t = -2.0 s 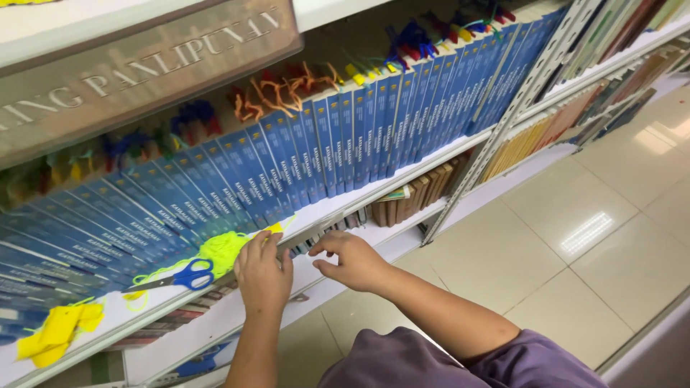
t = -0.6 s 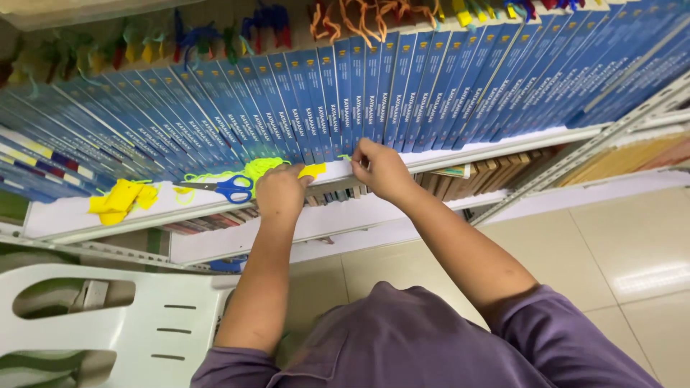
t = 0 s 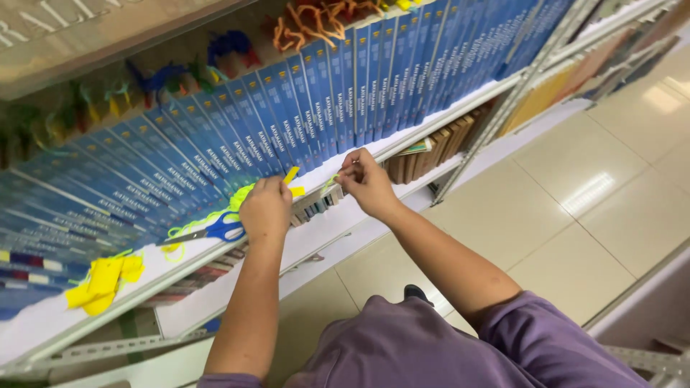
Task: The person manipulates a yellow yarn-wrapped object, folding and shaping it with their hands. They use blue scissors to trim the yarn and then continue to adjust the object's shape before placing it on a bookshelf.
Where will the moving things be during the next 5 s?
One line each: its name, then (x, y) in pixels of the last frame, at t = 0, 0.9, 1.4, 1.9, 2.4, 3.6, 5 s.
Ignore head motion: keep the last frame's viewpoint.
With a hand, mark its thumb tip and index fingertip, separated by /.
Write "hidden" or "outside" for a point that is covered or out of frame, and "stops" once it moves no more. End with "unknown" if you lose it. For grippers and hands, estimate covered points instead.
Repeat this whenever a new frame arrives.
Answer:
yellow paper strip: (290, 176) (314, 194) (295, 213) (327, 209) (355, 219) (281, 268) (307, 227)
short neon yarn piece: (333, 180) hidden hidden (324, 201) (348, 214) hidden (301, 235)
left hand: (283, 185)/(282, 185) (302, 207)/(301, 200) (292, 218)/(291, 210) (330, 219)/(328, 212) (360, 230)/(352, 226) (276, 259)/(283, 256) (324, 246)/(321, 236)
right hand: (338, 177)/(344, 168) (318, 203)/(317, 201) (311, 209)/(307, 202) (340, 211)/(335, 202) (365, 217)/(360, 210) (285, 265)/(279, 261) (328, 239)/(323, 226)

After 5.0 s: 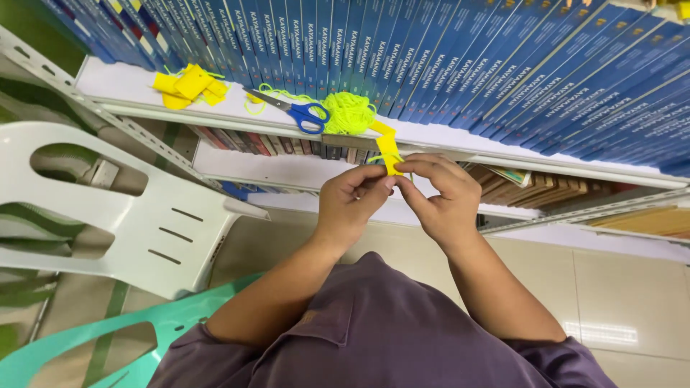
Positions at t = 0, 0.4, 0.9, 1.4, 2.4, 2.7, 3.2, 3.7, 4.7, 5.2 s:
yellow paper strip: (389, 154) (410, 173) (386, 207) (342, 218) (276, 174) (291, 175) (320, 170) (364, 183) (412, 183) (367, 157)
short neon yarn piece: (376, 158) (412, 179) (387, 215) (369, 219) (282, 169) (298, 171) (332, 155) (370, 156) (447, 164) (406, 169)
left hand: (388, 183)/(390, 173) (411, 198)/(412, 190) (395, 218)/(400, 215) (361, 226)/(360, 216) (288, 189)/(286, 182) (300, 193)/(300, 186) (328, 188)/(327, 181) (366, 186)/(362, 176) (407, 186)/(407, 179) (359, 161)/(358, 156)
right hand: (400, 177)/(405, 162) (431, 194)/(434, 187) (410, 222)/(412, 216) (367, 224)/(367, 217) (297, 185)/(297, 175) (312, 189)/(313, 178) (350, 177)/(350, 164) (390, 189)/(388, 170) (458, 181)/(453, 166) (416, 182)/(400, 150)

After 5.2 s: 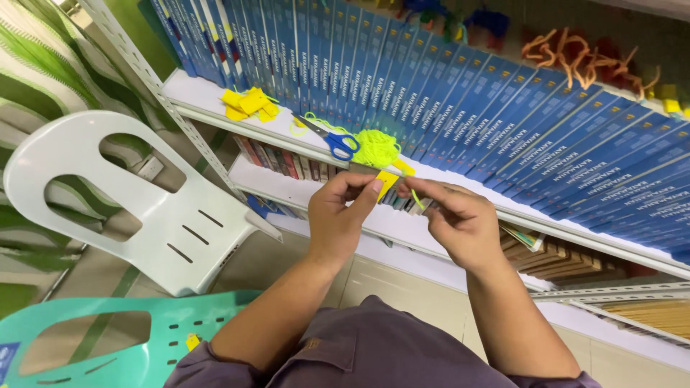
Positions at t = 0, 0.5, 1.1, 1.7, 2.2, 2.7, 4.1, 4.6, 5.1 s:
yellow paper strip: (384, 184) (341, 158) (319, 164) (300, 160) (314, 164) (314, 172) (306, 194) (305, 196) (308, 185)
short neon yarn piece: (416, 198) (358, 166) (323, 197) hidden hidden hidden (304, 175) (306, 177) (315, 175)
left hand: (377, 187)/(376, 183) (331, 163)/(333, 156) (309, 170)/(306, 163) (292, 166)/(284, 156) (302, 169)/(291, 160) (300, 177)/(287, 170) (306, 179)/(306, 171) (310, 183)/(311, 178) (304, 173)/(310, 164)
right hand: (423, 211)/(413, 180) (359, 176)/(363, 169) (326, 177)/(327, 169) (307, 172)/(312, 167) (321, 173)/(325, 168) (324, 181)/(329, 166) (321, 178)/(318, 162) (316, 182)/(313, 170) (322, 184)/(324, 177)

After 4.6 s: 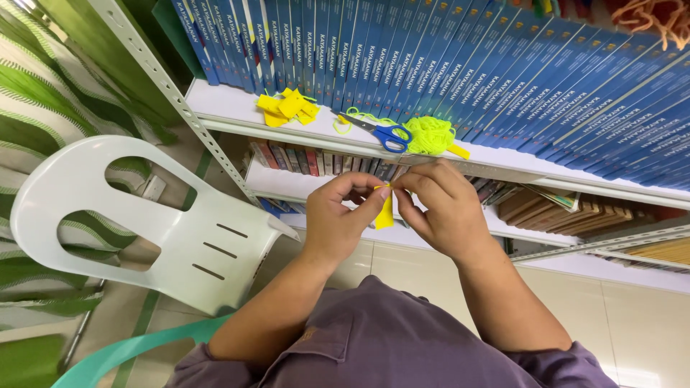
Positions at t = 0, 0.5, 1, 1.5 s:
yellow paper strip: (384, 209) (387, 196) (399, 184) (385, 185)
left hand: (385, 194)/(382, 186) (381, 184)/(385, 172) (392, 190)/(391, 179) (382, 196)/(379, 185)

